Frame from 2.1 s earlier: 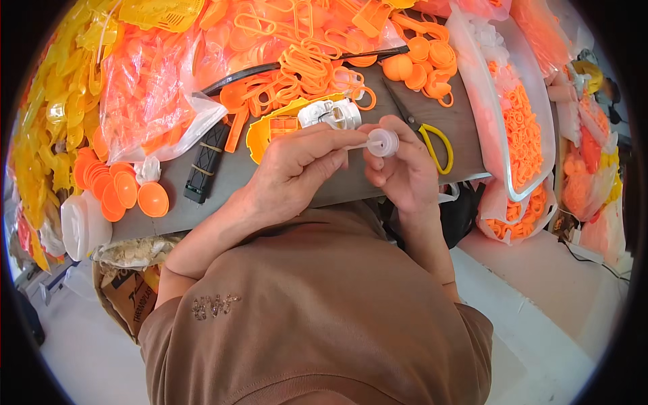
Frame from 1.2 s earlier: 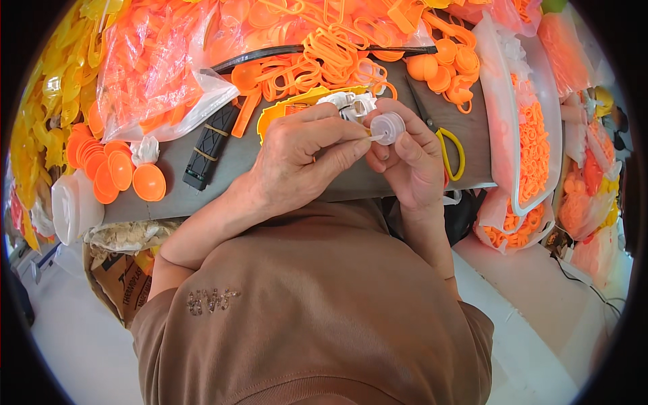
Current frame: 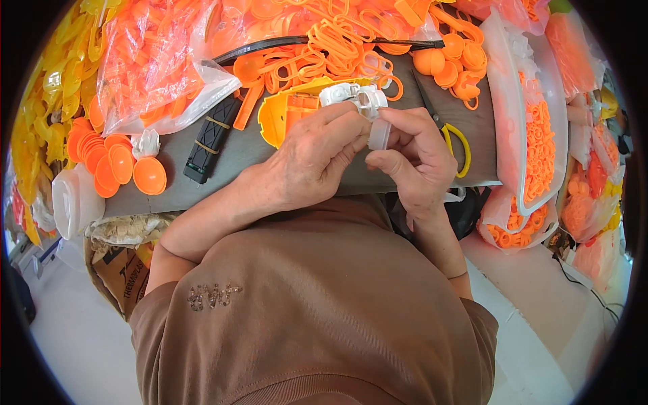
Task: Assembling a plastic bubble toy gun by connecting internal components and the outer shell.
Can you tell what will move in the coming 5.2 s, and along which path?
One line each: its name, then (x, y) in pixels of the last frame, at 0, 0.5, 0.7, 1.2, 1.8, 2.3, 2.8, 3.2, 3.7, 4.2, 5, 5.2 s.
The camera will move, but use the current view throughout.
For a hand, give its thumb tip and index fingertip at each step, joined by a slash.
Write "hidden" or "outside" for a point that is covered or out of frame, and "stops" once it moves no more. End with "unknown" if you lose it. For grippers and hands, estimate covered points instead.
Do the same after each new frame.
translucent round cap: (380, 134) (385, 129) (379, 130) (378, 144) (370, 146) (368, 142) (352, 132) (351, 128) (350, 124) (348, 117) (356, 124) (389, 116)
thin clear tube: hidden (349, 143) (353, 136) (374, 143) (396, 152) (389, 166) (373, 158) (369, 153) (366, 150) (365, 137) (363, 137) (372, 138)
left hand: (362, 143)/(360, 140) (373, 164)/(391, 112) (372, 154)/(388, 116) (371, 159)/(383, 137) (358, 159)/(376, 138) (362, 163)/(378, 136) (358, 147)/(372, 132) (352, 129)/(371, 118) (355, 128)/(369, 119) (357, 124)/(366, 113) (325, 142)/(351, 124) (297, 158)/(302, 118)
right hand: (370, 158)/(383, 116) (416, 127)/(380, 106) (406, 132)/(377, 112) (380, 144)/(371, 137) (437, 144)/(426, 135) (379, 141)/(377, 137) (381, 144)/(374, 122) (377, 139)/(371, 116) (376, 146)/(365, 120) (373, 149)/(365, 116) (362, 142)/(372, 112) (354, 138)/(382, 104)

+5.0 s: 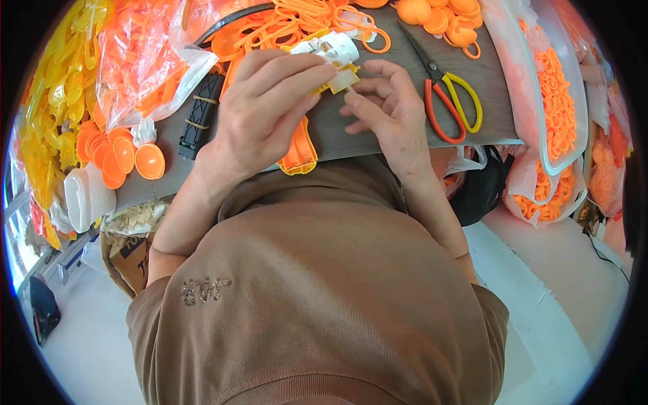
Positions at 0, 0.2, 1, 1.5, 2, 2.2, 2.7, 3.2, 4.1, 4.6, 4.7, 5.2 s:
translucent round cap: (343, 80) (375, 68) stops
thin clear tube: (352, 91) (361, 92) (391, 96) stops
orange ring trigger: hidden hidden hidden hidden hidden hidden (411, 40) (352, 146) (348, 84) (345, 87) stops
left hand: (308, 99)/(328, 74) (284, 122)/(278, 77) (314, 99)/(309, 57) (312, 97)/(303, 58) (317, 99)/(305, 59) (316, 99)/(302, 52) (392, 61)/(412, 65) (339, 153)/(330, 143) (320, 116)/(335, 73) (320, 106)/(333, 77) (322, 105)/(335, 75) (212, 131)/(182, 105)
right hand: (351, 97)/(362, 68) (345, 96)/(372, 58) (513, 75)/(519, 65) (542, 86)/(539, 81) (548, 80)/(550, 81) (566, 79)/(561, 74) (426, 63)/(407, 40) (361, 173)/(353, 149) (356, 102)/(359, 93) (349, 102)/(358, 99) (350, 100)/(359, 98) (357, 131)/(353, 96)

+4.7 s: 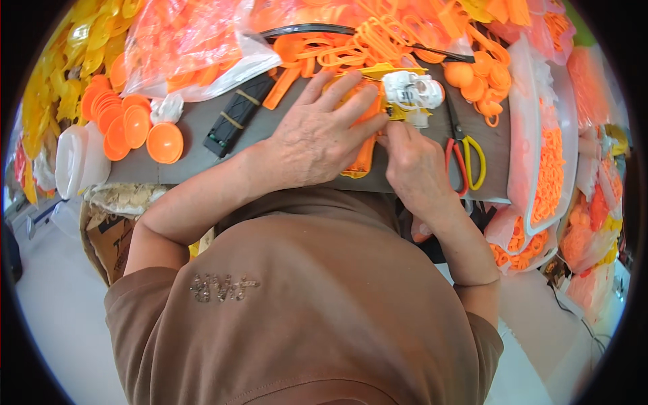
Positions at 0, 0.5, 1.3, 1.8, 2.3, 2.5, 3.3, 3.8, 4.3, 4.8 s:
black battery pack with rubber bands: (239, 113) (242, 109) (311, 36) (343, 38) (325, 56) (335, 56) (325, 53) (281, 122) (238, 129) (238, 129)
left hand: (360, 140)/(380, 117) (246, 133)/(222, 96) (335, 49)/(338, 40) (361, 69)/(351, 45) (343, 82)/(334, 48) (349, 81)/(332, 49) (339, 79)/(335, 52) (281, 147)/(276, 111) (209, 50)/(212, 24) outside
right hand: (382, 140)/(392, 141) (384, 170)/(393, 141) (346, 180)/(347, 148) (342, 181)/(343, 151) (339, 175)/(341, 148) (342, 174)/(337, 148) (336, 185)/(338, 154) (343, 178)/(348, 148) (340, 177)/(349, 148) (362, 176)/(375, 150)

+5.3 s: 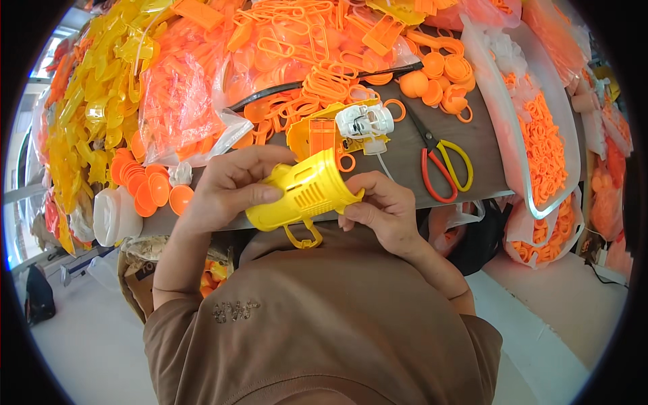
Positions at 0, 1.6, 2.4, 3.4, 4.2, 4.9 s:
thin clear tube: (384, 165) hidden hidden hidden (390, 222) (391, 215)
yellow gun half with white mechanism and orange battery compartment: (324, 134) (327, 197) (323, 198) (337, 178) (341, 188) (339, 184)
orange ring trigger: (345, 162) (350, 179) (347, 180) hidden hidden hidden
yellow vented shell half: (302, 192) (351, 146) (345, 145) (309, 218) (319, 224) (319, 218)
left hand: (278, 195)/(289, 159) (333, 171)/(335, 129) (332, 170)/(330, 131) (313, 235)/(328, 167) (323, 232)/(338, 175) (325, 234)/(337, 172)
right hand: (346, 212)/(341, 189) (384, 165)/(391, 139) (375, 165)/(386, 134) (356, 232)/(378, 154) (361, 250)/(352, 163) (372, 238)/(353, 162)

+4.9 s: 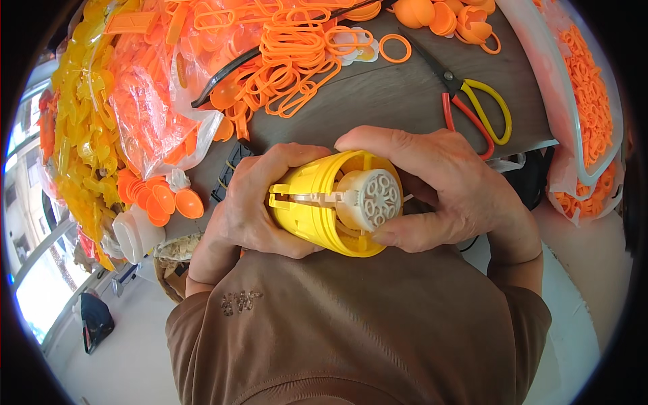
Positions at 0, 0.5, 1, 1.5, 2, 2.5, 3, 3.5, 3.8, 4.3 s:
thin clear tube: (407, 198) hidden hidden hidden hidden hidden (352, 181) (333, 152) (299, 125) (300, 132)
yellow gun half with white mechanism and orange battery compartment: (334, 167) (332, 161) (327, 153) (324, 141) (330, 133) (309, 108) (279, 117) (273, 120) (300, 181) (303, 182)
orange ring trigger: hidden hidden hidden hidden hidden (331, 194) (312, 182) (295, 170) (286, 164) (297, 159)
yellow vented shell half: (310, 223) (310, 214) (309, 206) (305, 196) (304, 188) (290, 179) (273, 195) (266, 179) (226, 162) (236, 158)
left hand: (330, 227)/(326, 153) (332, 246)/(332, 151) (333, 237)/(325, 155) (334, 244)/(326, 141) (337, 224)/(326, 139) (313, 212)/(302, 118) (287, 216)/(265, 120) (270, 206)/(266, 118) (214, 186)/(243, 104) (242, 188)/(233, 103)
right hand: (378, 244)/(339, 144) (378, 237)/(342, 141) (369, 226)/(333, 134) (364, 203)/(330, 127) (351, 193)/(326, 125) (354, 220)/(328, 101) (308, 202)/(326, 142) (298, 191)/(307, 135) (337, 172)/(345, 127) (306, 162)/(315, 157)

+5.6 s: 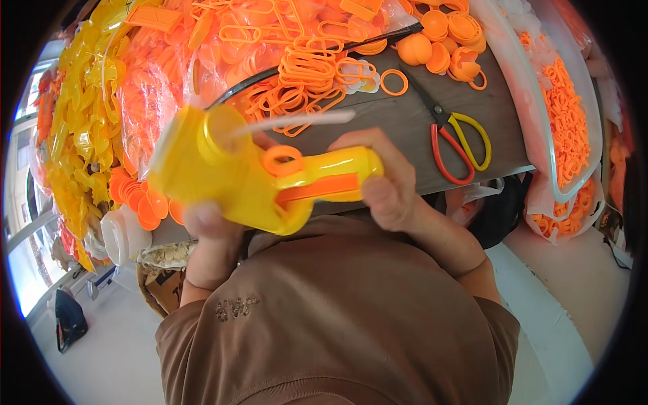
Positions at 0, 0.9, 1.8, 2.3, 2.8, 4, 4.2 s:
thin clear tube: (296, 120) (321, 108) (373, 140) (375, 150) hidden hidden hidden
yellow gun half with white mechanism and orange battery compartment: (309, 169) (311, 177) (336, 198) (348, 190) (311, 172) (347, 195) (345, 197)
orange ring trigger: (282, 161) (302, 154) (338, 182) hidden hidden hidden hidden
yellow vented shell half: (223, 172) (250, 155) (297, 175) (303, 180) (297, 238) (309, 185) (307, 187)
orange collar ring: (394, 82) (394, 106) (350, 146) (346, 148) (349, 202) (360, 166) (355, 166)
orange round nozzle piece: hidden hidden hidden hidden hidden (452, 7) outside
left hand: (192, 178)/(234, 107) (238, 161)/(258, 105) (315, 190)/(317, 137) (326, 197)/(308, 129) (323, 248)/(303, 167) (334, 212)/(329, 131) (331, 210)/(323, 132)
right hand: (355, 186)/(331, 150) (404, 127)/(405, 113) (343, 178)/(328, 94) (340, 173)/(340, 104) (338, 231)/(359, 197) (465, 16)/(460, 12) (469, 4)/(472, 2)

